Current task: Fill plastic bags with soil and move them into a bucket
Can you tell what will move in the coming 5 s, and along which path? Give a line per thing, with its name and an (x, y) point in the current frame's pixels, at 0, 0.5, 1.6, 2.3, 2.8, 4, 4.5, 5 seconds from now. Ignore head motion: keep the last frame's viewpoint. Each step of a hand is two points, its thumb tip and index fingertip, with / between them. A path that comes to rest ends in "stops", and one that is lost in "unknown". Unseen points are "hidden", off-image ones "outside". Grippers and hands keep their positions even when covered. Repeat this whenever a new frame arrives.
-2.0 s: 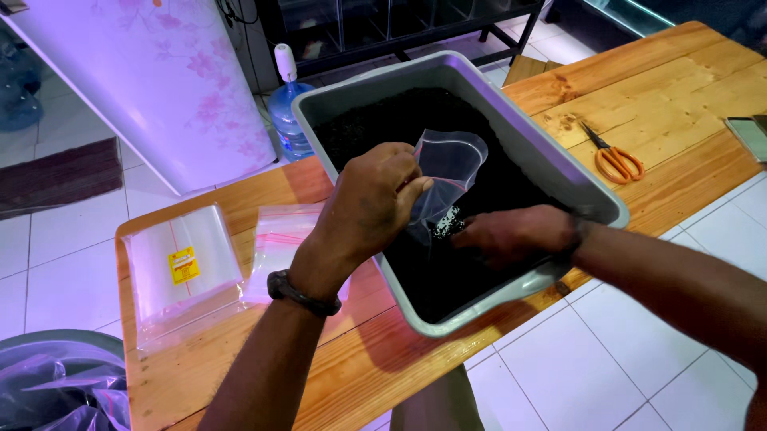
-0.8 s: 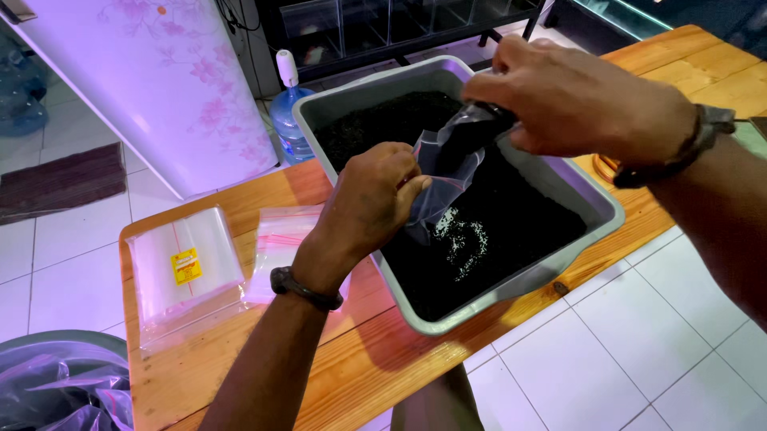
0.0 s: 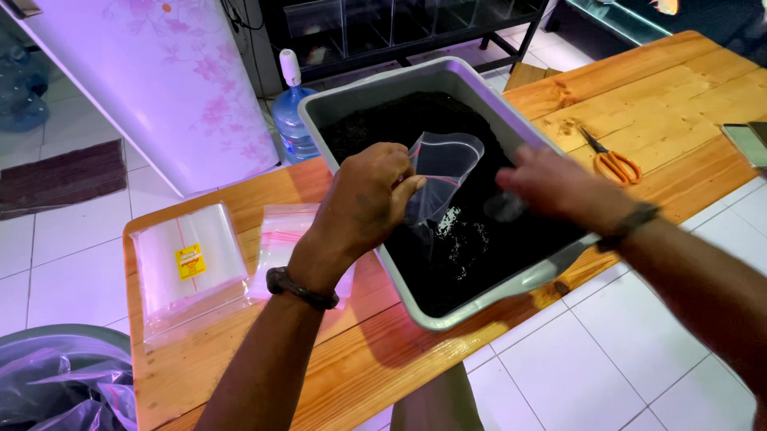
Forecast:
clear zip bag: (439, 187) (439, 186) (442, 187) (445, 187) (447, 175) (446, 169) (424, 141) (257, 283)
clear plastic cup: (508, 202) (467, 247) (520, 114) (463, 251) stops
left hand: (422, 179)/(413, 182) (425, 178)/(419, 180) (428, 185)/(408, 188) (430, 180)/(419, 184) (444, 174)/(425, 169) (427, 137)/(416, 120) (361, 54)/(362, 69) (165, 220)/(176, 230)
right hand: (532, 186)/(505, 185) (490, 262)/(452, 241) (558, 129)/(538, 87) (487, 232)/(490, 168) (448, 199)/(450, 187) (510, 132)/(514, 123) (511, 55)/(518, 52) (335, 199)/(325, 197)

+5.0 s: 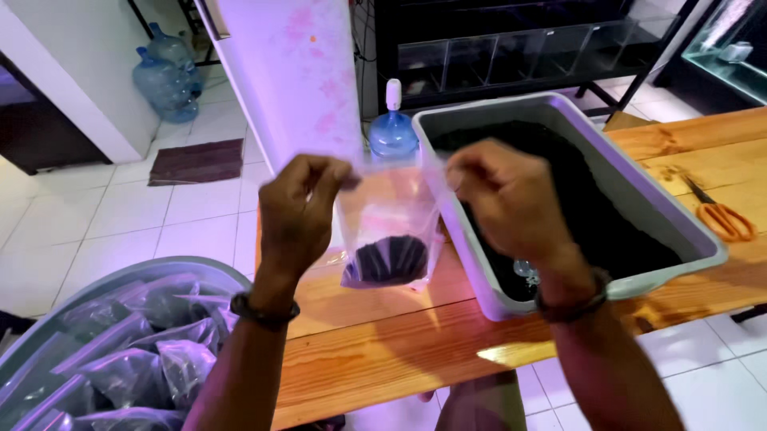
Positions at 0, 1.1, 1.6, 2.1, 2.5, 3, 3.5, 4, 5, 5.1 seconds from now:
clear zip bag: (388, 225) (362, 274) (355, 275) (356, 277) (354, 274) (355, 275) (361, 270) (353, 280) (141, 377) (107, 401)
left hand: (345, 164)/(346, 174) (337, 246)/(326, 234) (336, 249)/(322, 231) (352, 241)/(336, 216) (327, 245)/(308, 215) (349, 252)/(336, 226) (336, 235)/(327, 226) (356, 333)/(343, 271) (188, 422)/(159, 389) outside/(116, 420)
right hand: (457, 174)/(450, 171) (393, 240)/(392, 233) (371, 240)/(368, 231) (359, 240)/(353, 237) (364, 235)/(359, 233) (363, 235)/(358, 232) (410, 226)/(413, 220) (366, 288)/(374, 266) (150, 375)/(142, 376) (109, 403)/(102, 404)

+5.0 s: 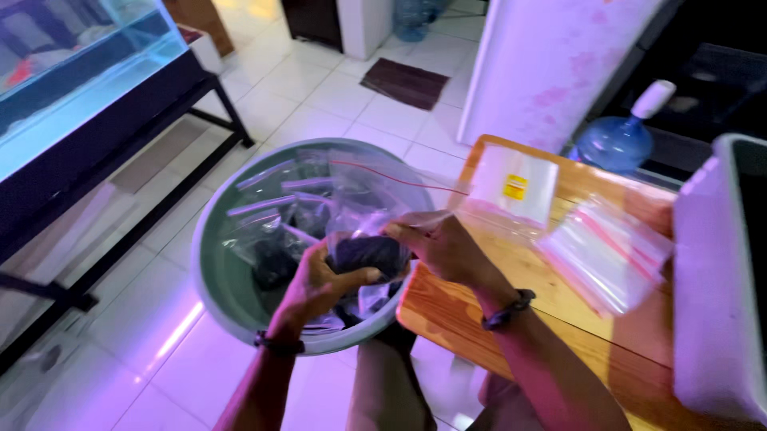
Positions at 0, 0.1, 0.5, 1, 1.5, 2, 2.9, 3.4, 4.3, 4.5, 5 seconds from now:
clear zip bag: (374, 227) (344, 228) (284, 244) (273, 267) (269, 269) (279, 275) (274, 269) (281, 272) hidden hidden hidden
left hand: (382, 280)/(369, 243) (346, 276)/(334, 245) (275, 268)/(271, 261) (250, 273)/(251, 279) (241, 268)/(242, 273) (250, 269)/(253, 274) (252, 254)/(243, 248) (272, 272)/(269, 274) (538, 240)/(533, 234) (579, 252)/(563, 236) (571, 253)/(561, 233)
right hand: (388, 230)/(379, 227) (352, 232)/(345, 229) (280, 247)/(281, 250) (275, 271)/(282, 275) (272, 269)/(283, 274) (287, 274)/(294, 282) (270, 261)/(274, 254) (280, 257)/(283, 252) (578, 231)/(577, 237) (611, 262)/(635, 257) (606, 271)/(630, 263)

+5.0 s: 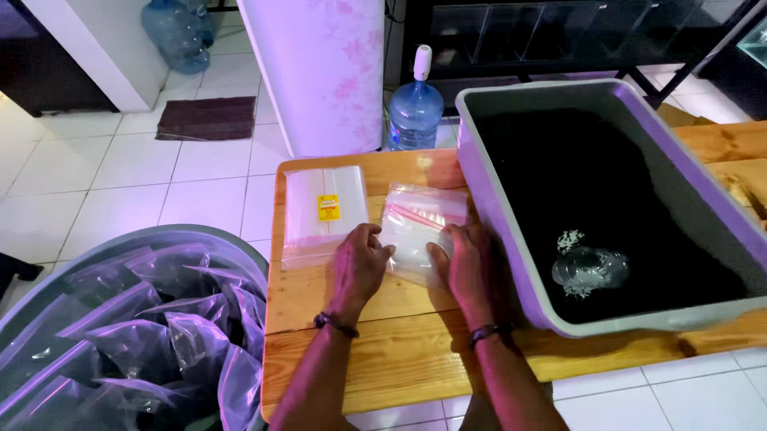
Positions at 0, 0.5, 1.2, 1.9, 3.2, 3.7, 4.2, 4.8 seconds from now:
clear zip bag: (419, 230) (419, 234) (419, 273) (374, 251) (429, 249) (468, 206) (564, 163) (610, 154)
left hand: (393, 248)/(379, 232) (396, 244)/(393, 242) (332, 220)/(359, 211) (436, 274)/(426, 262) (426, 267)/(426, 284) (460, 216)/(455, 212) (549, 171)/(536, 161) (610, 153)/(584, 156)
right hand: (431, 244)/(445, 226) (423, 241)/(442, 222) (472, 236)/(467, 259) (430, 265)/(428, 263) (480, 239)/(481, 247) (546, 200)/(527, 185) (610, 162)/(613, 114) (684, 167)/(678, 164)

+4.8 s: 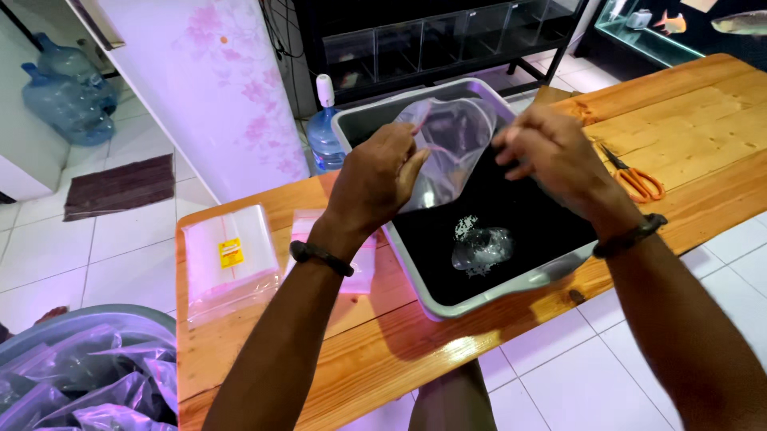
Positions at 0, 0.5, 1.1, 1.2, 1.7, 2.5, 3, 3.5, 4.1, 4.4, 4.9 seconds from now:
clear plastic cup: (482, 249) (481, 264) (464, 159) (456, 167) (444, 233) (519, 142) (482, 116) (500, 200) (461, 243) (463, 255) (496, 136)
clear zip bag: (443, 150) (442, 139) (421, 138) (419, 138) (426, 142) (470, 177) (465, 171) (438, 166) (443, 168) (448, 173) (452, 180)
left hand: (435, 150)/(416, 157) (427, 151)/(414, 160) (415, 159)/(406, 168) (415, 158)/(406, 168) (419, 159)/(409, 167) (461, 181)/(446, 181) (456, 162)/(445, 163) (429, 147)/(418, 155) (435, 149)/(424, 157) (444, 156)/(432, 162) (448, 163)/(438, 168)
right hand: (504, 148)/(503, 146) (508, 280)/(474, 255) (474, 161)/(459, 148) (461, 171)/(445, 161) (454, 246)/(435, 236) (542, 167)/(519, 137) (496, 110)/(483, 97) (518, 183)/(503, 174) (474, 259)/(443, 242) (475, 270)/(443, 248) (517, 167)/(500, 131)

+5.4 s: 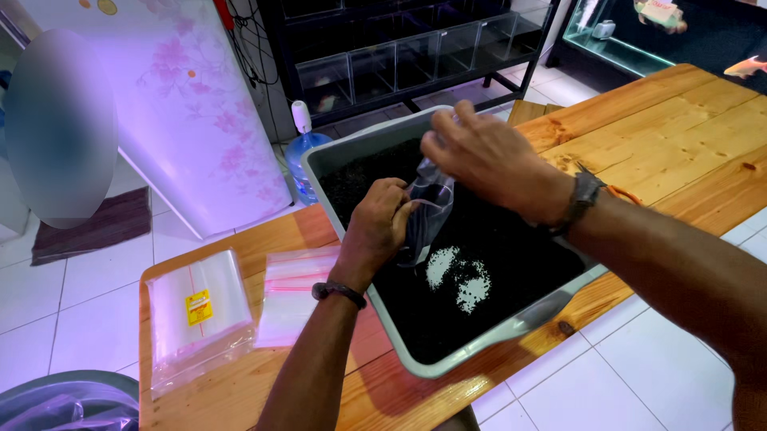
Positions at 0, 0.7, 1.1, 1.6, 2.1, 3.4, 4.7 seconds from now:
clear plastic cup: (436, 165) (506, 244) (470, 293) (490, 204) (448, 179) (457, 290) (445, 288)
right hand: (455, 152)/(440, 142) (519, 245)/(508, 249) (489, 310)/(456, 298) (507, 230)/(478, 197) (484, 171)/(452, 148) (474, 291)/(452, 277) (459, 310)/(429, 284)

